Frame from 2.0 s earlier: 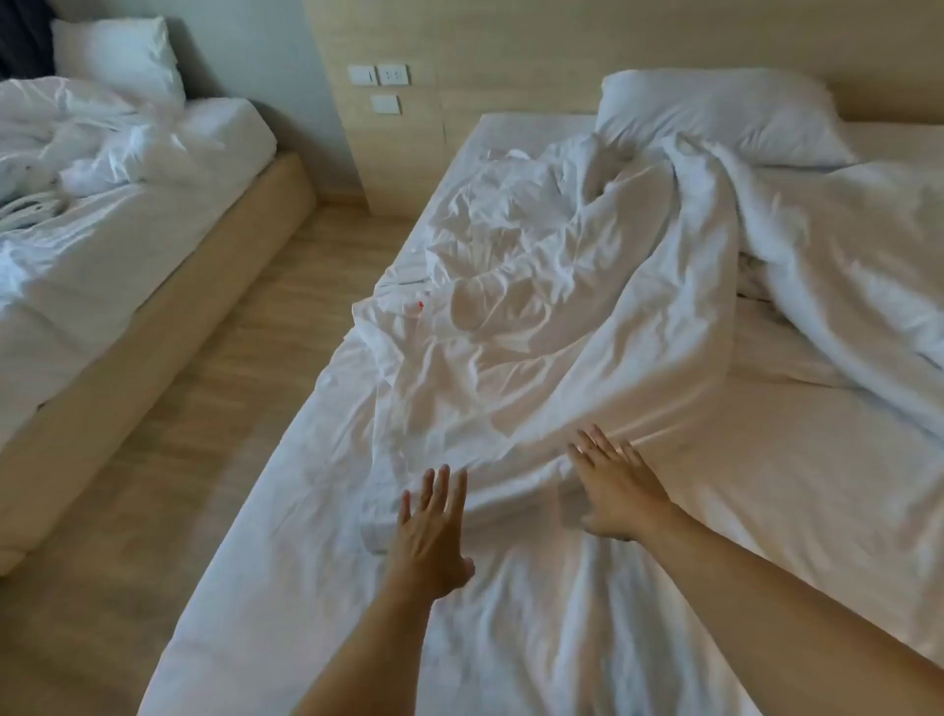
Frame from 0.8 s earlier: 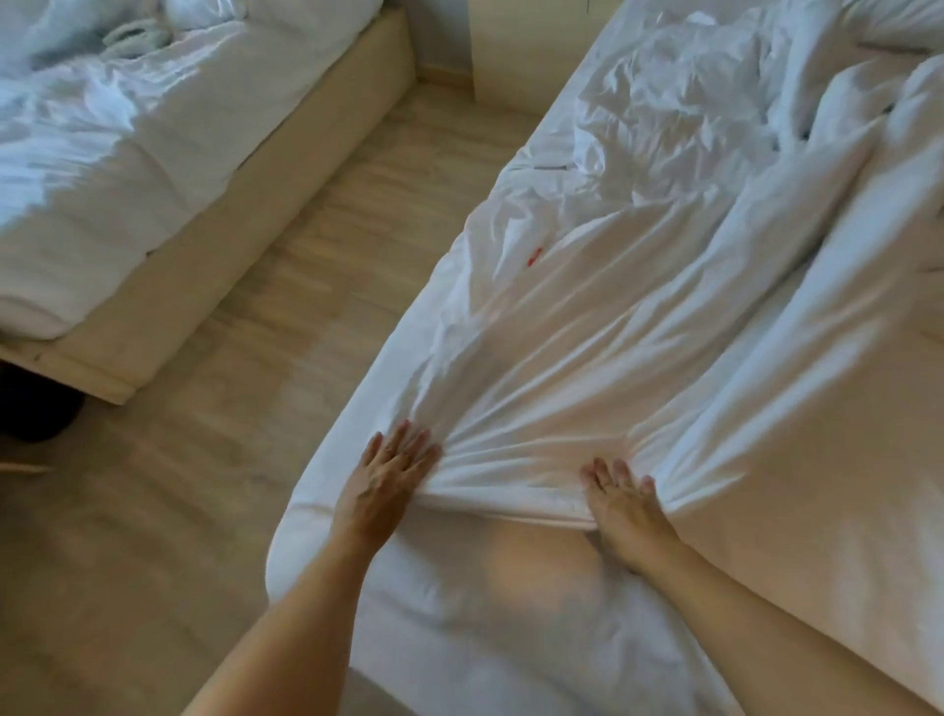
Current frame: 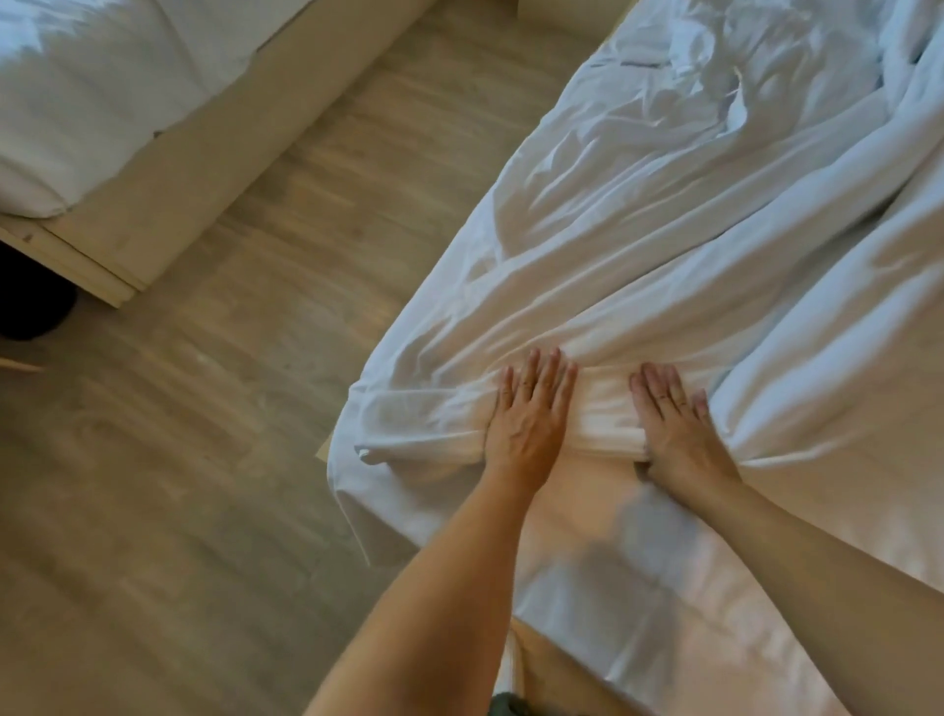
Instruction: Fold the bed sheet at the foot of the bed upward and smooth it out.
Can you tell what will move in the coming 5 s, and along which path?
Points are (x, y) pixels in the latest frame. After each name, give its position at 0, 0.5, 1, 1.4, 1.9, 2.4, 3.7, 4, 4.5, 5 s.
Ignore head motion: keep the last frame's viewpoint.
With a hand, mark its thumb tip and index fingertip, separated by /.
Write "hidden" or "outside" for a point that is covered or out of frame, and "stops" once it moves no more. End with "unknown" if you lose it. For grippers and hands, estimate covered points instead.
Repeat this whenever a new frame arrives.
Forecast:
white bed sheet (duvet): (767, 236) (778, 283) (757, 280) (708, 294) (722, 301) (707, 325) (898, 187) stops
left hand: (539, 409)/(563, 359) (481, 448)/(515, 425) (343, 469)/(386, 398) (296, 472)/(338, 425) (327, 471)/(332, 372) (464, 508)/(491, 477) outside outside outside outside
right hand: (638, 460)/(641, 371) (648, 511)/(619, 440) (545, 548)/(545, 457) (518, 550)/(484, 460) (504, 541)/(503, 447) (541, 532)/(538, 475) outside unknown

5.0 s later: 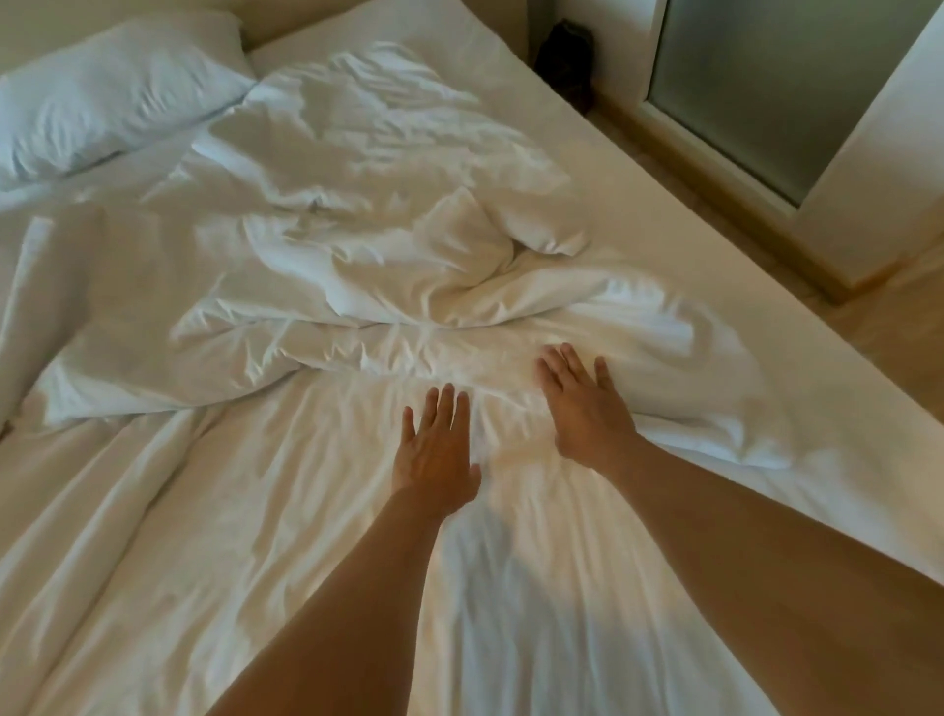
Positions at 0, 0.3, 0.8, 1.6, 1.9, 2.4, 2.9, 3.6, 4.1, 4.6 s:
white bed sheet (duvet): (251, 273) (300, 261) (369, 283) (284, 360) (267, 380) (292, 325) (253, 341) (190, 440) (182, 491) (294, 416)
left hand: (480, 456)/(460, 385) (481, 408)/(465, 341) (542, 479)/(544, 419) (392, 569)/(363, 497) (375, 553)/(362, 501) (380, 440)/(373, 377) (377, 482)/(362, 396) (355, 692)/(352, 644) outside/(360, 663) (458, 566)/(435, 539)
right hand: (562, 418)/(542, 353) (575, 370)/(555, 338) (693, 452)/(638, 410) (514, 566)/(458, 513) (482, 494)/(450, 463) (423, 474)/(396, 419) (417, 467)/(392, 425) (449, 628)/(406, 579) (534, 664)/(490, 594) (595, 570)/(551, 501)

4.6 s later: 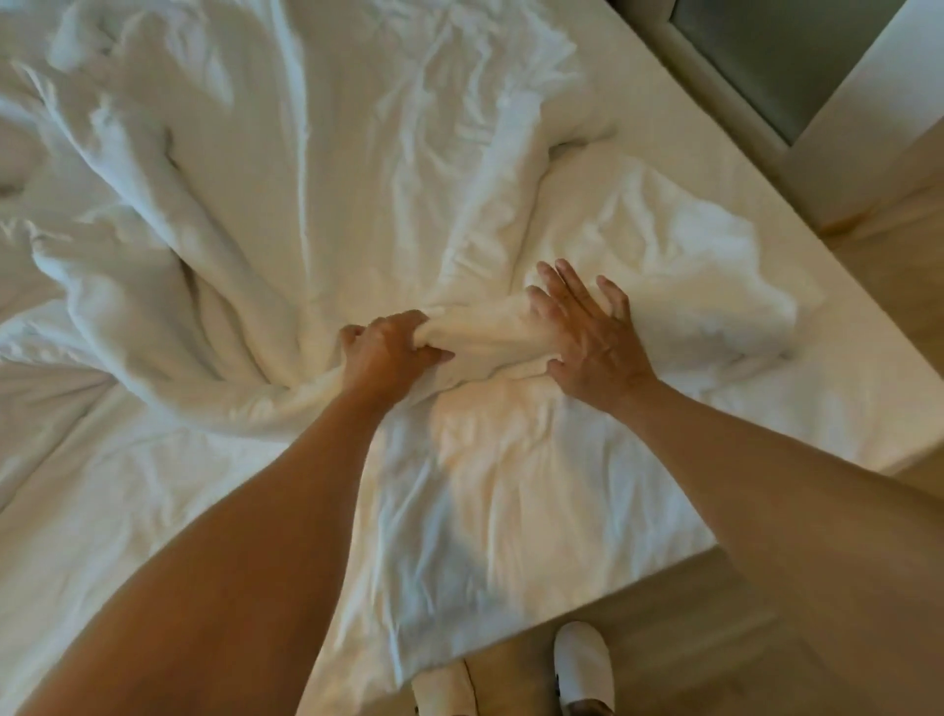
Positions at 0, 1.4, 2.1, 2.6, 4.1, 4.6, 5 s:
white bed sheet (duvet): (310, 199) (325, 192) (410, 250) (431, 229) (180, 232) (107, 243) (55, 268)
left hand: (447, 346)/(429, 327) (490, 341)/(496, 268) (636, 460)/(654, 408) (667, 475)/(686, 388) (217, 421)/(207, 360) (196, 403)/(158, 317) (48, 490)/(81, 459)
right hand: (564, 357)/(536, 294) (641, 321)/(601, 269) (939, 422)/(873, 373) (879, 419)/(872, 323) (372, 362)/(381, 313) (257, 352)/(218, 298) (274, 469)/(211, 415)

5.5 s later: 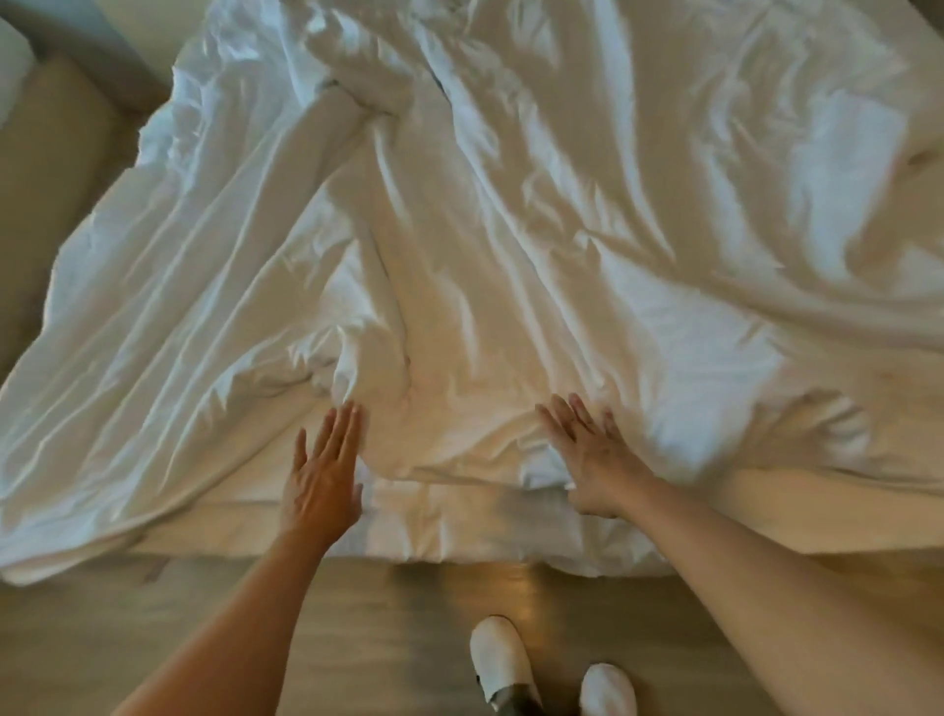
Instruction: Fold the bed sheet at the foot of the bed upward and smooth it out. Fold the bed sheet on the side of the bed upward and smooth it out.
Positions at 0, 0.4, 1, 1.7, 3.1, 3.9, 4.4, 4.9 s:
white bed sheet (duvet): (487, 214) (487, 214) (269, 290) (275, 296) (494, 191) stops
left hand: (355, 488)/(354, 408) (268, 447)/(263, 394) (198, 423)/(234, 399) (164, 557)/(201, 497) outside outside outside outside
right hand: (574, 481)/(540, 399) (321, 465)/(295, 405) (305, 358)/(301, 336) (302, 526)/(285, 473) outside outside outside outside

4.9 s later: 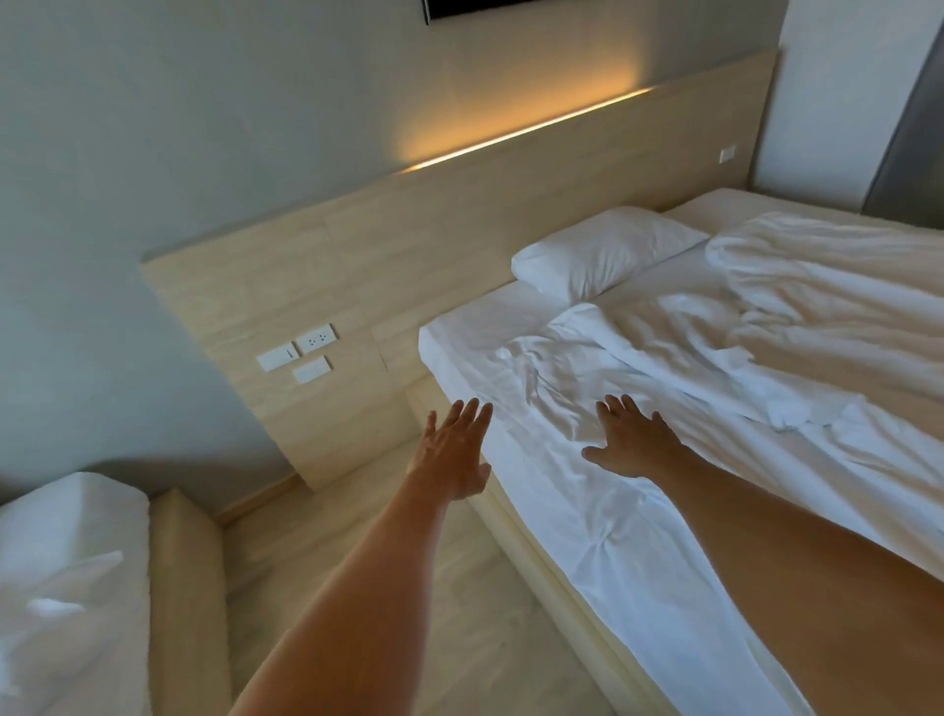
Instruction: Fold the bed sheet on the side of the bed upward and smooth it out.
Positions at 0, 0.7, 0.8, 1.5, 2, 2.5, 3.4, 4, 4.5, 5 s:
white bed sheet (duvet): (811, 391) (811, 391) (811, 391) (811, 391) (639, 348) (650, 357) (550, 349) (519, 338) (517, 352) outside
left hand: (488, 460)/(485, 396) (483, 359)/(501, 318) (482, 358)/(501, 319) (523, 371)/(547, 340) (556, 341)/(563, 338) (549, 348)/(571, 337) (457, 337)/(475, 344) (448, 333)/(463, 341) (432, 336)/(452, 336) (454, 323)/(476, 312)
right hand: (582, 447)/(599, 399) (532, 363)/(559, 339) (528, 367)/(556, 346) (531, 386)/(564, 366) (540, 353)/(575, 350) (593, 386)/(611, 366) (471, 383)/(487, 371) (464, 372)/(476, 351) (448, 380)/(464, 356) (452, 344)/(482, 331)

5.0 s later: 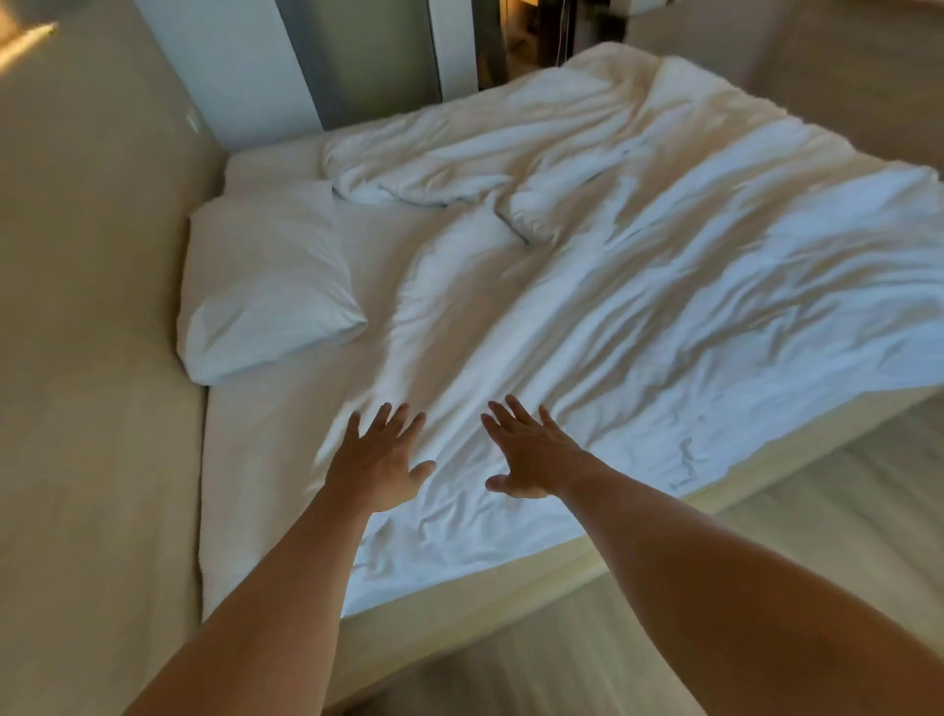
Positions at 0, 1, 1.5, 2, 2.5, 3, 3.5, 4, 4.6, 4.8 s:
left hand: (433, 456)/(421, 405) (912, 62)/(868, 25) outside outside outside outside outside outside outside outside
right hand: (487, 476)/(484, 406) outside outside outside outside outside outside outside outside outside

